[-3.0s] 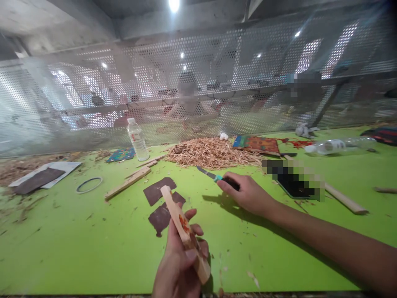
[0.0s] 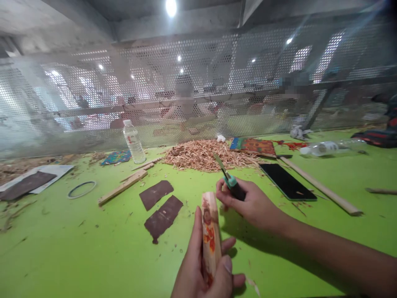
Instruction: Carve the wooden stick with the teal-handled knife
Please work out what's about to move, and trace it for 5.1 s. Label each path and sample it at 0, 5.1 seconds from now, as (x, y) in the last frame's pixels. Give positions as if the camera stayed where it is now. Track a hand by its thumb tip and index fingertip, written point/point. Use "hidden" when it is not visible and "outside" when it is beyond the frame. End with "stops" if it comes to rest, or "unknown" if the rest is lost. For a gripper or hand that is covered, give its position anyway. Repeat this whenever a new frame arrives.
knife with teal and black handle: (231, 182) (219, 217)
right hand: (213, 195)/(221, 199) (226, 208)/(223, 209)

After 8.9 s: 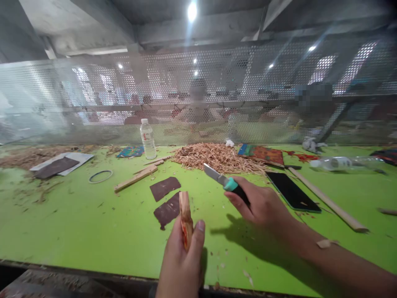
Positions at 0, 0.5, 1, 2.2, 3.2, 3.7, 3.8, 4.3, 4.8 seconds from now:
knife with teal and black handle: (230, 185) (227, 183) (285, 220) (218, 211) (213, 233) (217, 222) (216, 232) (215, 221) (218, 236)
right hand: (225, 197)/(226, 191) (224, 185)/(225, 195) (287, 202)/(282, 224) (215, 222)/(211, 210) (214, 243)/(206, 217) (215, 233)/(208, 212) (215, 244)/(206, 219) (215, 232)/(208, 207) (216, 250)/(206, 229)

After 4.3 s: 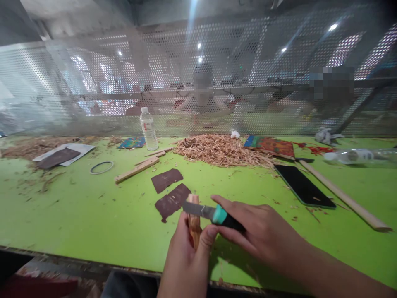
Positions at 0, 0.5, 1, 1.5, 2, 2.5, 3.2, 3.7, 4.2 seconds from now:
wooden stick with orange stains: (195, 234) (199, 237) (197, 234) (200, 237) (196, 234) (200, 236) (206, 239) (200, 237) hidden
knife with teal and black handle: (219, 216) (222, 232) (221, 222) (225, 228) (220, 227) (230, 191) (243, 175) (231, 204) (234, 217)
left hand: (213, 218)/(202, 205) (226, 229)/(200, 196) (215, 214)/(205, 204) (227, 230)/(201, 197) (218, 222)/(206, 204) unknown
right hand: (219, 228)/(211, 201) (219, 246)/(208, 223) (220, 226)/(211, 203) (223, 240)/(212, 218) (219, 236)/(211, 211) (225, 202)/(221, 186) (235, 186)/(233, 182) (224, 214)/(221, 205) (229, 230)/(219, 208)

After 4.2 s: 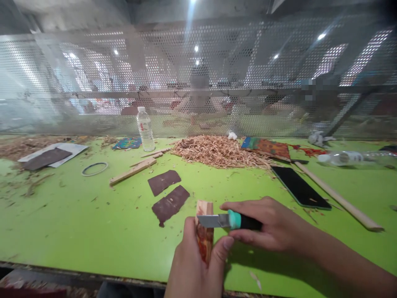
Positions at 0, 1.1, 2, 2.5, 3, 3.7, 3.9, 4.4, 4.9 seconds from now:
knife with teal and black handle: (234, 220) (230, 199) (224, 234) (222, 232) (223, 236) (223, 228) (234, 192) (227, 228) (241, 188)
right hand: (230, 234)/(219, 211) (224, 209)/(226, 207) (222, 252)/(226, 237) (224, 247)/(230, 236) (220, 247)/(230, 240) (219, 240)/(226, 235) (229, 205)/(239, 209) (223, 241)/(231, 235) (231, 196)/(248, 209)

